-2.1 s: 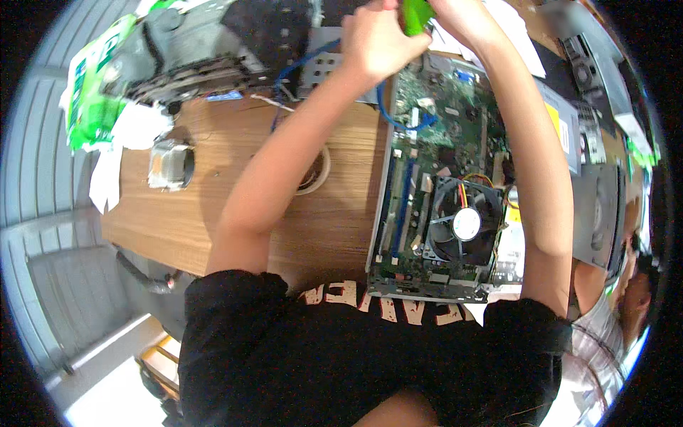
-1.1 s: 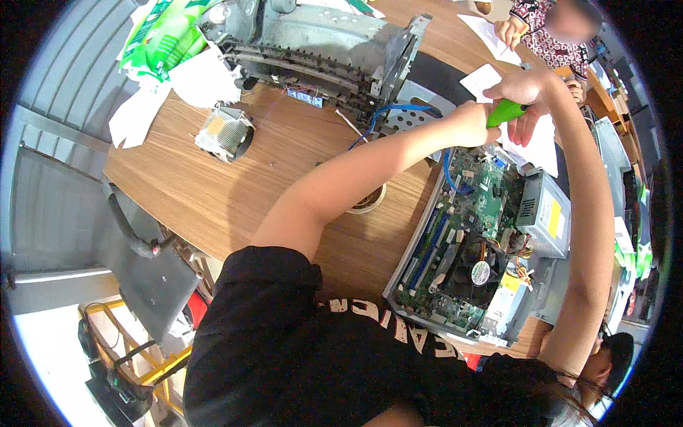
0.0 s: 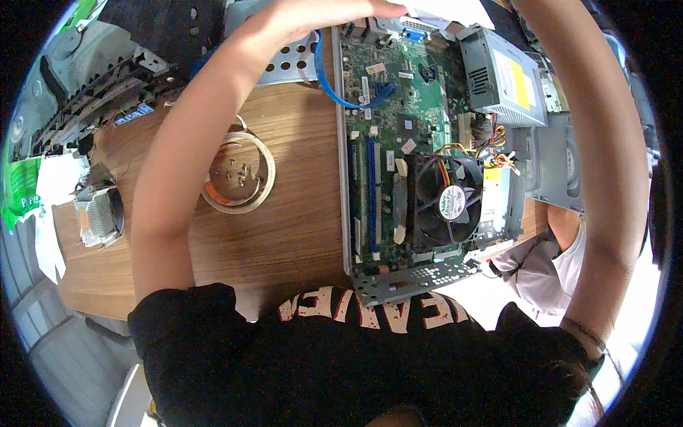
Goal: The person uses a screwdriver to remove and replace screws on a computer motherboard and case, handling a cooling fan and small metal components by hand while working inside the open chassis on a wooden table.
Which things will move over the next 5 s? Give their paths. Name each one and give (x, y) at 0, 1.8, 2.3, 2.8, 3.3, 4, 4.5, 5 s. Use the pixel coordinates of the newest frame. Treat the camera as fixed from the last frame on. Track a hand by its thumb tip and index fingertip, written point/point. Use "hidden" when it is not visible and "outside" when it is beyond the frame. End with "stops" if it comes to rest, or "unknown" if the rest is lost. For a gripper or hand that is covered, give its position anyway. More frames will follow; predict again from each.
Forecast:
green-handled screwdriver: hidden (560, 104) (568, 220) (538, 203) (539, 222) (529, 217) (518, 209) (515, 187)
left hand: (401, 19)/outside (427, 83)/(412, 94) (480, 227)/(492, 222) (488, 243)/(479, 233) (492, 244)/(457, 255) (462, 240)/(476, 233) (467, 237)/(474, 228) (363, 208)/(359, 215)
right hand: outside (638, 133)/(634, 159) (617, 203)/(597, 230) (597, 198)/(578, 225) (600, 229)/(577, 250) (589, 219)/(568, 241) (572, 203)/(554, 227) (589, 181)/(572, 214)

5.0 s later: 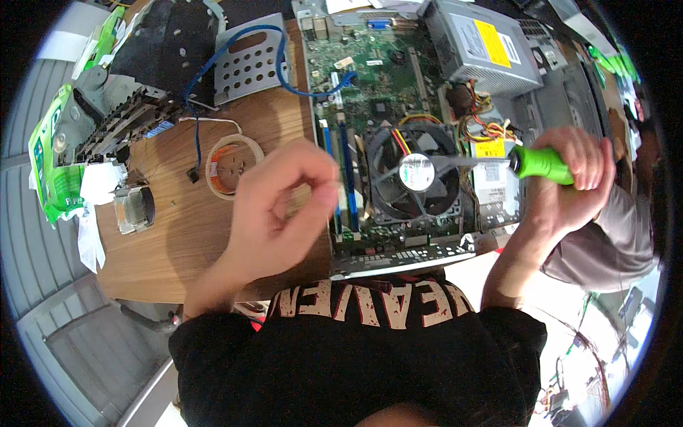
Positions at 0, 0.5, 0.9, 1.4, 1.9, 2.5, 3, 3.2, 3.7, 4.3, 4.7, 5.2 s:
green-handled screwdriver: (521, 162) outside (334, 4) (327, 5) (327, 9) outside (449, 16) (444, 16) (384, 19) outside outside (290, 2)
left hand: (328, 187)/(325, 195) (332, 235)/(318, 246) (324, 225)/(313, 238) unknown
right hand: (606, 142)/(593, 188) outside outside outside outside outside outside outside outside outside outside outside

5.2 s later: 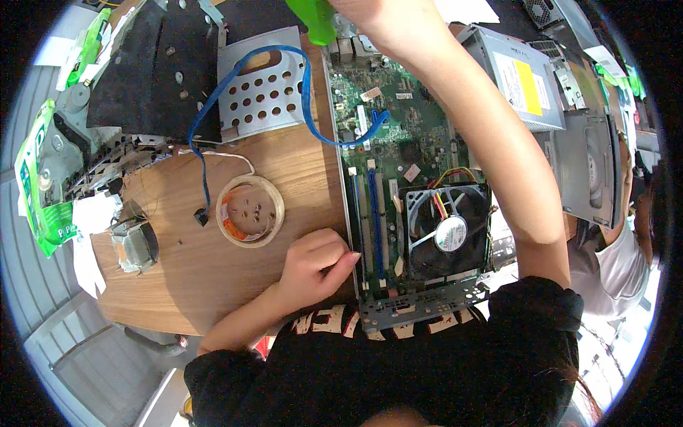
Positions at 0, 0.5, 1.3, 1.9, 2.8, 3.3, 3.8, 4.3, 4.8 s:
green-handled screwdriver: (319, 28) (328, 24) (313, 6) (319, 3) outside (328, 10) (332, 12) (335, 12) (338, 12)
left hand: (357, 254)/(342, 262) (357, 252)/(338, 262) (333, 10)/outside (332, 17)/(324, 5) (340, 26)/(331, 1) (356, 27)/(316, 5) (338, 42)/(327, 18) (334, 45)/(308, 18) (348, 37)/(341, 14)

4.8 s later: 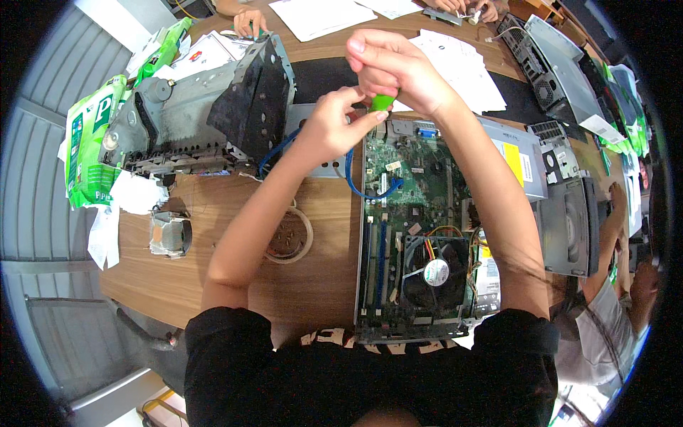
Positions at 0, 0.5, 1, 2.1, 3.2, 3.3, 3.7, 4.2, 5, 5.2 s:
green-handled screwdriver: (381, 102) (371, 93) (387, 109) (556, 276) (510, 308) (508, 309) (499, 313) (503, 283) (487, 302) (493, 287)
left hand: (385, 120)/(382, 100) (381, 116)/(368, 102) (376, 118)/(375, 99) (322, 209)/(332, 195) (348, 295)/(343, 285) (341, 290)/(336, 282) (328, 280)/(325, 278) (318, 276)/(318, 272) (334, 273)/(336, 275) (337, 273)/(340, 275)
right hand: (349, 41)/(352, 69) (338, 35)/(352, 71) (359, 27)/(396, 67) (625, 262)/(621, 256) (571, 310)/(545, 325) (573, 307)/(549, 324) (563, 329)/(538, 339) (554, 246)/(545, 264) (513, 285)/(518, 279) (509, 272)/(521, 269)

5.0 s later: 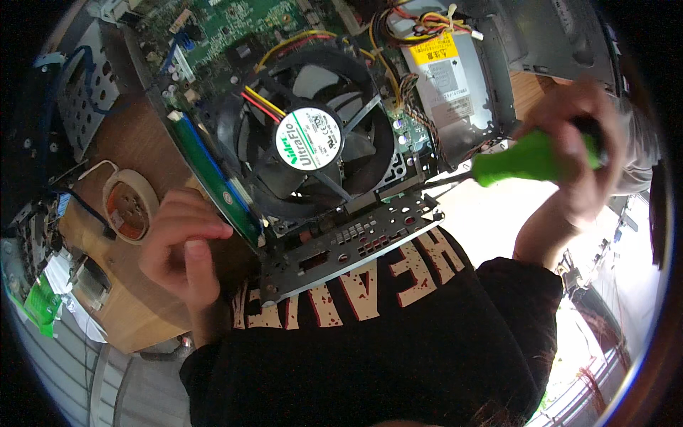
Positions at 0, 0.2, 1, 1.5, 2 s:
green-handled screwdriver: (497, 167) (505, 139) hidden (526, 135) (475, 232)
left hand: (196, 239)/(213, 225) (198, 237)/(214, 225) (192, 189)/(180, 171) (224, 232)/(231, 204) (228, 257)/(234, 222)
right hand: (549, 137)/(541, 114) (535, 107)/(547, 97) unknown

